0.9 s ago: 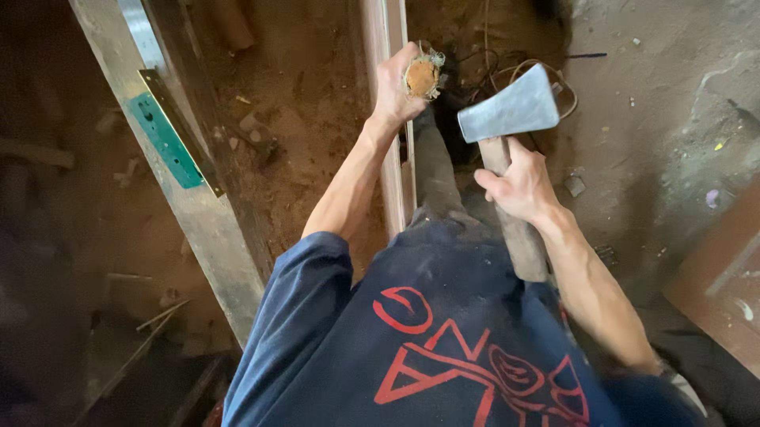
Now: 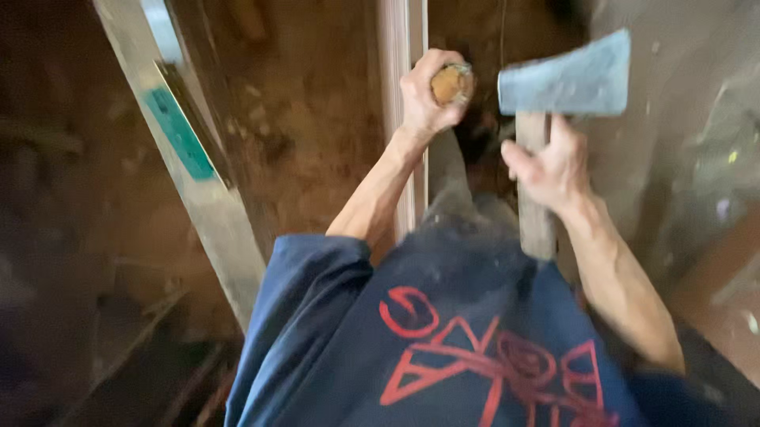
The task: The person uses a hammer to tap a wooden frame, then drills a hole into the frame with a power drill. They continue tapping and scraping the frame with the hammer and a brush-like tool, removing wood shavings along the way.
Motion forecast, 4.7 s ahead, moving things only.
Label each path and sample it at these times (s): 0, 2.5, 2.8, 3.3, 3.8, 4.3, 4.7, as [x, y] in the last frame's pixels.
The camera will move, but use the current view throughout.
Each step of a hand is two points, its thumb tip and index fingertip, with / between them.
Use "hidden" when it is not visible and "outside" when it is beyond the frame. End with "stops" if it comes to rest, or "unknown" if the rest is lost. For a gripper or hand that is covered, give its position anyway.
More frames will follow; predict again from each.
hatchet-style hammer with wooden handle: [540, 136] [498, 101] [469, 135] [541, 173] [475, 145] [432, 101] [417, 69]
chisel with worn wooden handle: [448, 85] hidden [385, 54] [505, 184] [455, 143] [450, 66] hidden
right hand: [509, 144]/[526, 111] [457, 112]/[490, 66] [452, 141]/[458, 110] [552, 146]/[532, 144] [454, 113]/[458, 121] [412, 85]/[430, 93] [409, 58]/[426, 48]

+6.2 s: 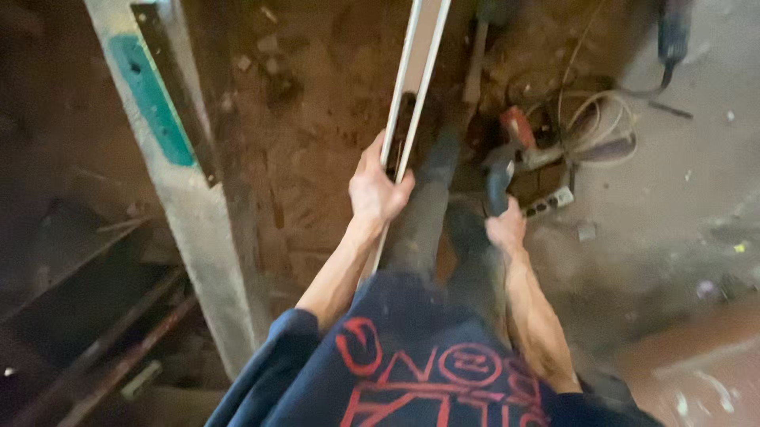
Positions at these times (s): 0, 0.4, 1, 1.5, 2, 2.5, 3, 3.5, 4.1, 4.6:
grey power drill: [500, 178] [570, 277] [484, 309] [461, 277] [446, 247] [450, 257] [452, 254] [454, 238] [450, 250] [455, 266]
left hand: [408, 170]/[377, 125] [420, 169]/[394, 128] [475, 379]/[504, 306] [451, 318]/[463, 271] [440, 219]/[471, 220] [449, 236]/[474, 231] [451, 235]/[472, 229] [454, 206]/[477, 212] [447, 205]/[472, 210] [454, 227]/[477, 232]
right hand: [491, 214]/[502, 189] [517, 340]/[527, 309] [488, 355]/[505, 329] [454, 325]/[478, 294] [435, 313]/[469, 279] [439, 308]/[484, 271] [437, 302]/[482, 268] [440, 292]/[491, 247] [437, 310]/[490, 253] [440, 323]/[492, 280]

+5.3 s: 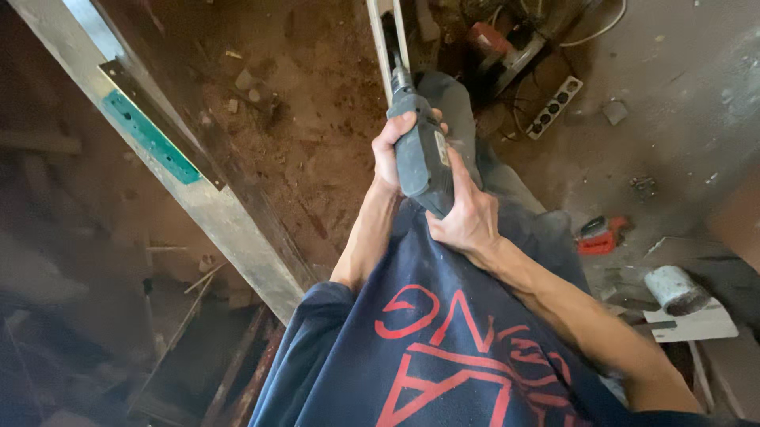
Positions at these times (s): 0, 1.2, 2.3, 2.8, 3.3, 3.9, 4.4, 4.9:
left hand: [406, 113]/[435, 112] [431, 159]/[421, 134] [426, 159]/[414, 132] [426, 162]/[407, 121] [432, 162]/[406, 121] [425, 163]/[398, 124] [435, 154]/[400, 118] [435, 152]/[395, 120]
right hand: [430, 203]/[452, 145] [456, 198]/[444, 158] [450, 202]/[442, 154] [448, 200]/[444, 149] [447, 199]/[450, 142] [437, 202]/[442, 145] [433, 195]/[451, 138] [430, 198]/[450, 138]

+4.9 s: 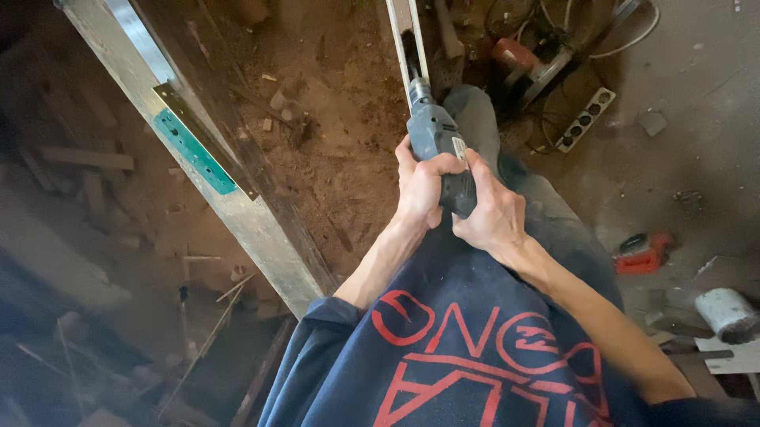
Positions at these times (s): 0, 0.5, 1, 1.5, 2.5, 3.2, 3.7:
left hand: [456, 162]/[418, 132] [452, 156]/[418, 128] [441, 141]/[442, 122] [442, 159]/[438, 126] [443, 164]/[434, 127] [455, 126]/[453, 113] [452, 134]/[452, 116]
right hand: [452, 208]/[472, 148] [451, 202]/[469, 141] [458, 204]/[465, 138] [461, 210]/[466, 157] [458, 209]/[466, 159] [460, 195]/[480, 132] [466, 205]/[482, 141]

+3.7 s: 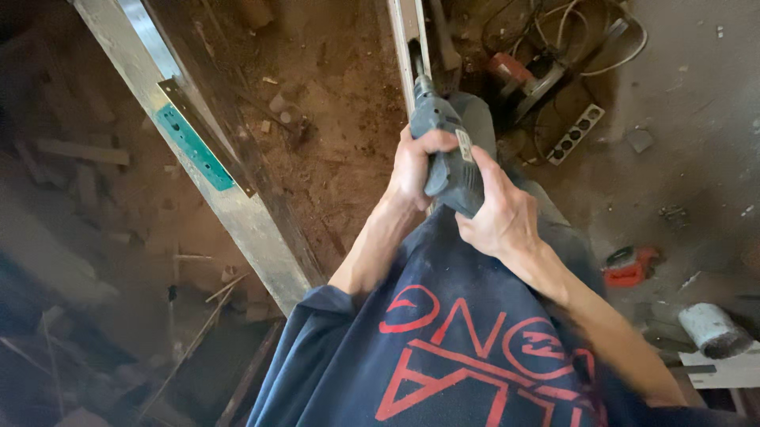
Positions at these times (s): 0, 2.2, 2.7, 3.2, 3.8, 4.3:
grey power drill: [444, 147] [523, 75] [497, 84] [469, 94] [460, 140] [451, 164]
right hand: [461, 209]/[478, 148] [483, 69]/[482, 68] unknown

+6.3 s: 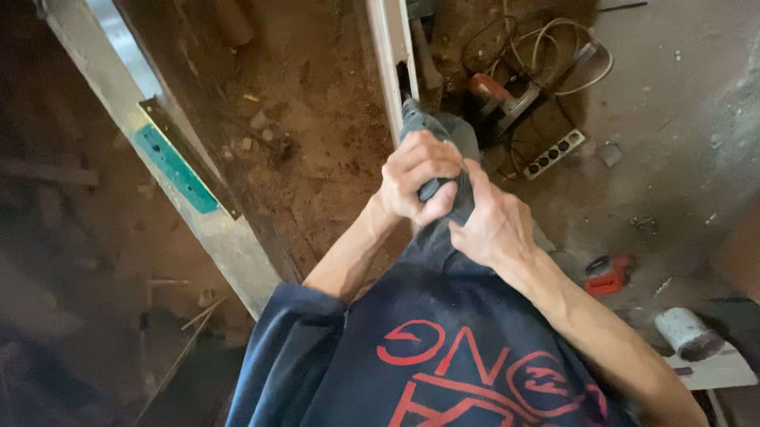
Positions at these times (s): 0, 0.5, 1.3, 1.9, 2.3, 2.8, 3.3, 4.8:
grey power drill: [436, 160] [437, 158] [442, 163] [444, 168] [445, 169] [448, 196] [437, 172] [439, 159]
left hand: [454, 184]/[455, 170] [458, 186]/[457, 172] [463, 194]/[465, 180] [470, 196]/[470, 181] [468, 200]/[468, 182] [470, 214]/[471, 200] [455, 196]/[456, 181] [458, 184]/[458, 169]
right hand: [453, 216]/[466, 156] [453, 216]/[472, 156] [455, 222]/[472, 168] [458, 223]/[476, 169] [457, 224]/[473, 169] [463, 250]/[479, 192] [454, 241]/[473, 176] [453, 212]/[466, 169]

